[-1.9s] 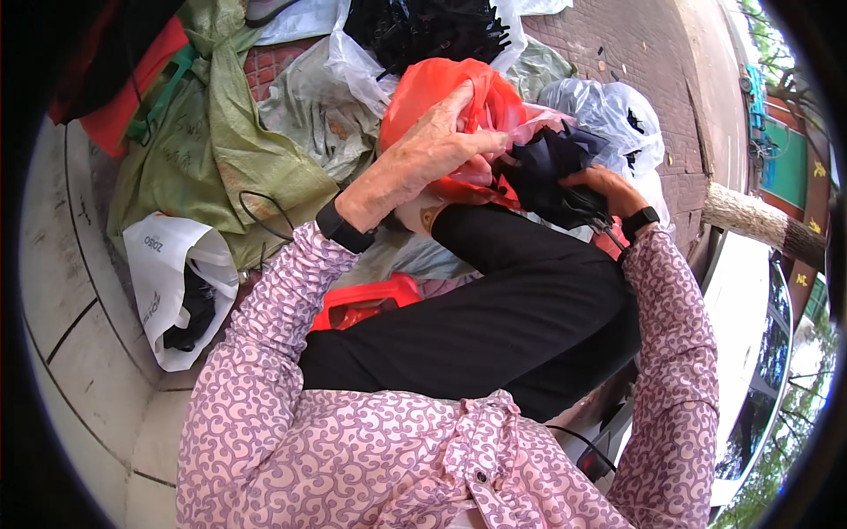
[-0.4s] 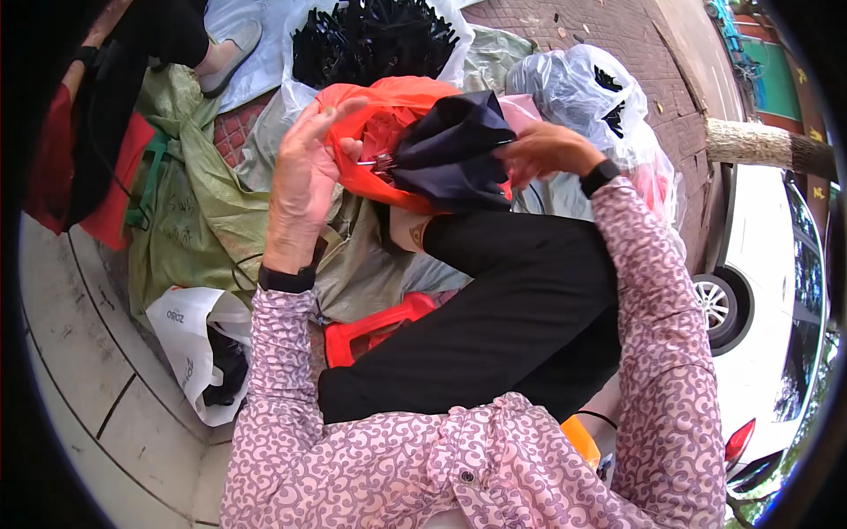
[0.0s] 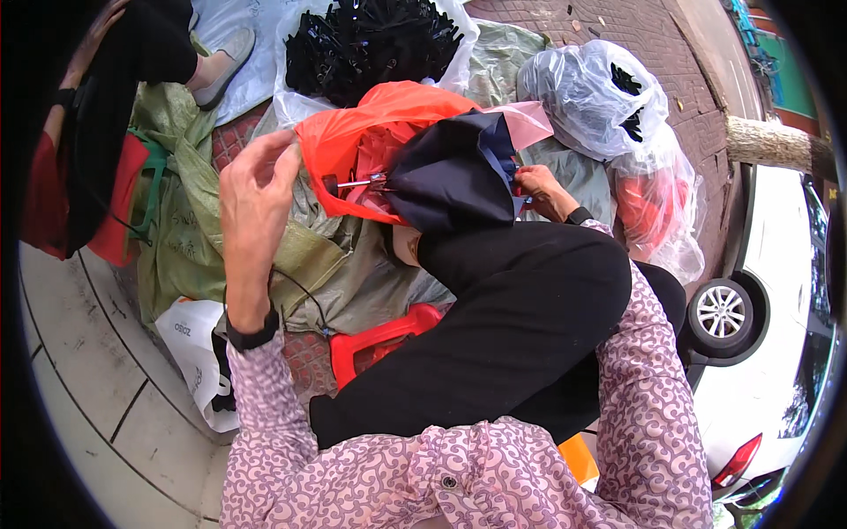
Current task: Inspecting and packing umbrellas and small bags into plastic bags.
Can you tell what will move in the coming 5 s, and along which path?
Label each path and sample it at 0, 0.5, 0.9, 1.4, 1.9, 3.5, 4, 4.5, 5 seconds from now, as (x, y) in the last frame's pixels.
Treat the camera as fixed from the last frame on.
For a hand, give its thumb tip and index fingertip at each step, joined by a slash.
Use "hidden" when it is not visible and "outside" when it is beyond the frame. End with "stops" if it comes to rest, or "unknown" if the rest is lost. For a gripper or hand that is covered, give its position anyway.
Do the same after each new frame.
orange-red plastic bag: (377, 132) (442, 115) (406, 117) (488, 91) (467, 98) (489, 115) (470, 105) (503, 116) (511, 126)
navy folding umbrella: (450, 172) (494, 159) (488, 164) (488, 164) (488, 164) (491, 137) (455, 133) (532, 170) (531, 180)
small pink plastic bag: (525, 123) (525, 123) (508, 66) (472, 51) hidden (484, 87) (484, 87) (420, 87) hidden
left hand: (303, 145)/(310, 136) (479, 211)/(478, 193) (580, 118)/(583, 107) (500, 95)/(498, 73) (443, 103)/(425, 91) (460, 136)/(470, 120) (511, 140)/(525, 118) (451, 114)/(442, 114) (448, 115)/(435, 120)
right hand: (510, 180)/(508, 178) (591, 119)/(590, 120) (588, 94)/(584, 98) (586, 96)/(592, 109) (593, 100)/(587, 101) (596, 95)/(577, 94) (607, 116)/(600, 122) (629, 129)/(621, 134) (647, 135)/(637, 136)

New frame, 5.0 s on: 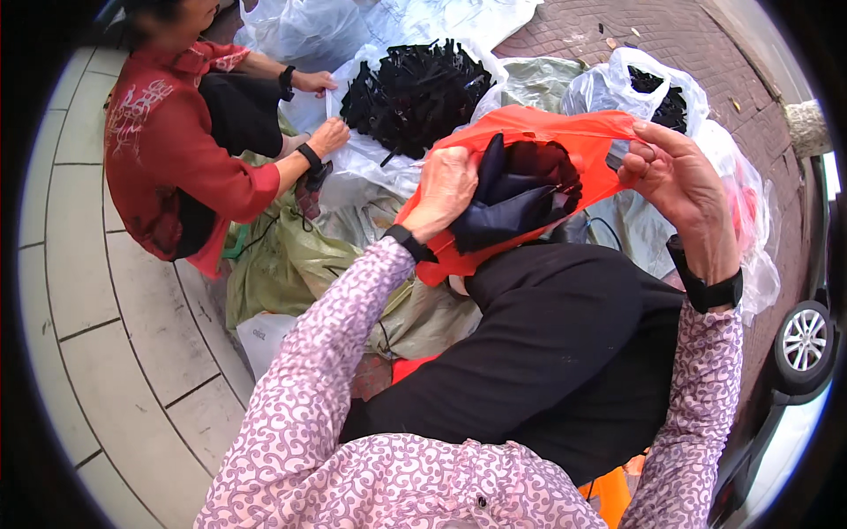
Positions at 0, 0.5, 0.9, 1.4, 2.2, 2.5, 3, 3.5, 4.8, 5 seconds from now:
orange-red plastic bag: (516, 152) (505, 152) (510, 159) (502, 152) (505, 152) (520, 154) (501, 158) (495, 158) (498, 156) (501, 162)
navy folding umbrella: (513, 196) (519, 192) (519, 187) (538, 200) (532, 195) (543, 197) (552, 209) (535, 209) (531, 218) (522, 229)
small pink plastic bag: hidden hidden hidden (507, 154) (519, 137) (526, 134) (521, 148) stops
left hand: (473, 153)/(465, 160) (473, 169)/(477, 183) (458, 158)/(447, 168) (515, 203)/(513, 169) (516, 167)/(501, 124) (528, 174)/(507, 129) (527, 233)/(523, 205) (499, 205)/(476, 185) (561, 183)/(558, 166) (551, 178)/(555, 178)
right hand: (637, 123)/(631, 130) (624, 121)/(618, 125) (628, 125)/(620, 126) (622, 126)/(619, 133) (612, 128)/(613, 139) (620, 130)/(623, 142) (598, 123)/(597, 132) (586, 115)/(581, 120) (599, 118)/(587, 127) (601, 124)/(592, 135)

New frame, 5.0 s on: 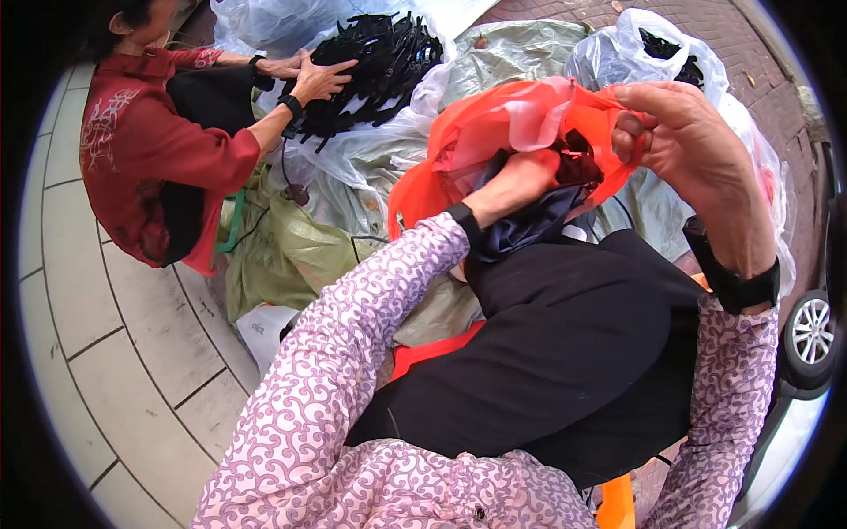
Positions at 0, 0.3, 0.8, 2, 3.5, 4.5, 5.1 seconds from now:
navy folding umbrella: (532, 212) (529, 186) (535, 205) (524, 195) (516, 184) (543, 185) (535, 177)
small pink plastic bag: (527, 119) (527, 119) (527, 119) (427, 143) hidden hidden hidden
left hand: (564, 154)/(569, 153) (571, 183)/(566, 167) (579, 170)/(581, 155) (515, 144)/(508, 119) (488, 154)/(480, 138) (519, 156)/(506, 153) (475, 221)/(444, 212)
right hand: (626, 94)/(615, 108) (631, 101)/(618, 116) (630, 92)/(618, 104) (638, 99)/(622, 98) (600, 102)/(588, 109) (540, 175)/(544, 141) (526, 158)/(532, 145)

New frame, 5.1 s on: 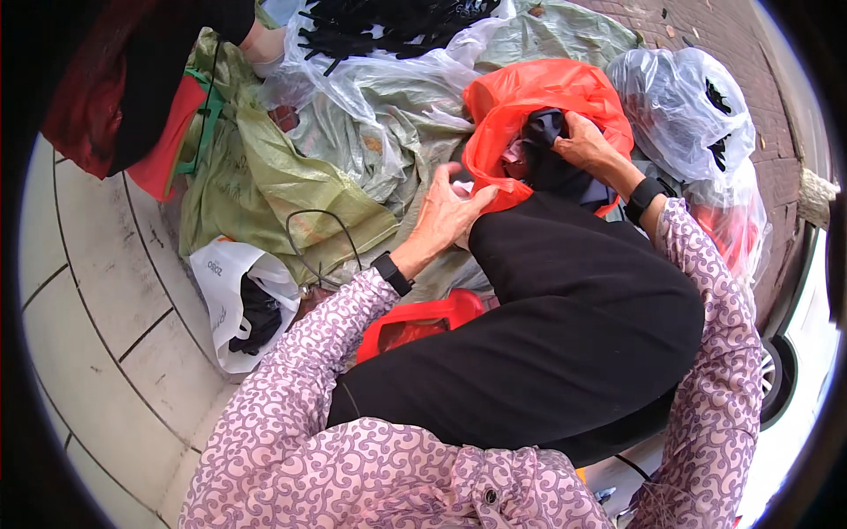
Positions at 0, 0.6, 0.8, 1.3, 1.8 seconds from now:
orange-red plastic bag: (543, 112) (537, 109) (539, 130) (468, 124) (464, 156)
navy folding umbrella: (556, 159) (554, 152) (589, 161) (557, 169) (491, 151)
left hand: (495, 189)/(455, 168) (525, 154)/(535, 167) (596, 186)/(589, 197) (599, 123)/(578, 146) (406, 157)/(419, 181)
right hand: (555, 139)/(560, 127) (555, 138)/(561, 127) (560, 128)/(568, 118) (537, 80)/(549, 90) (523, 58)/(529, 71)

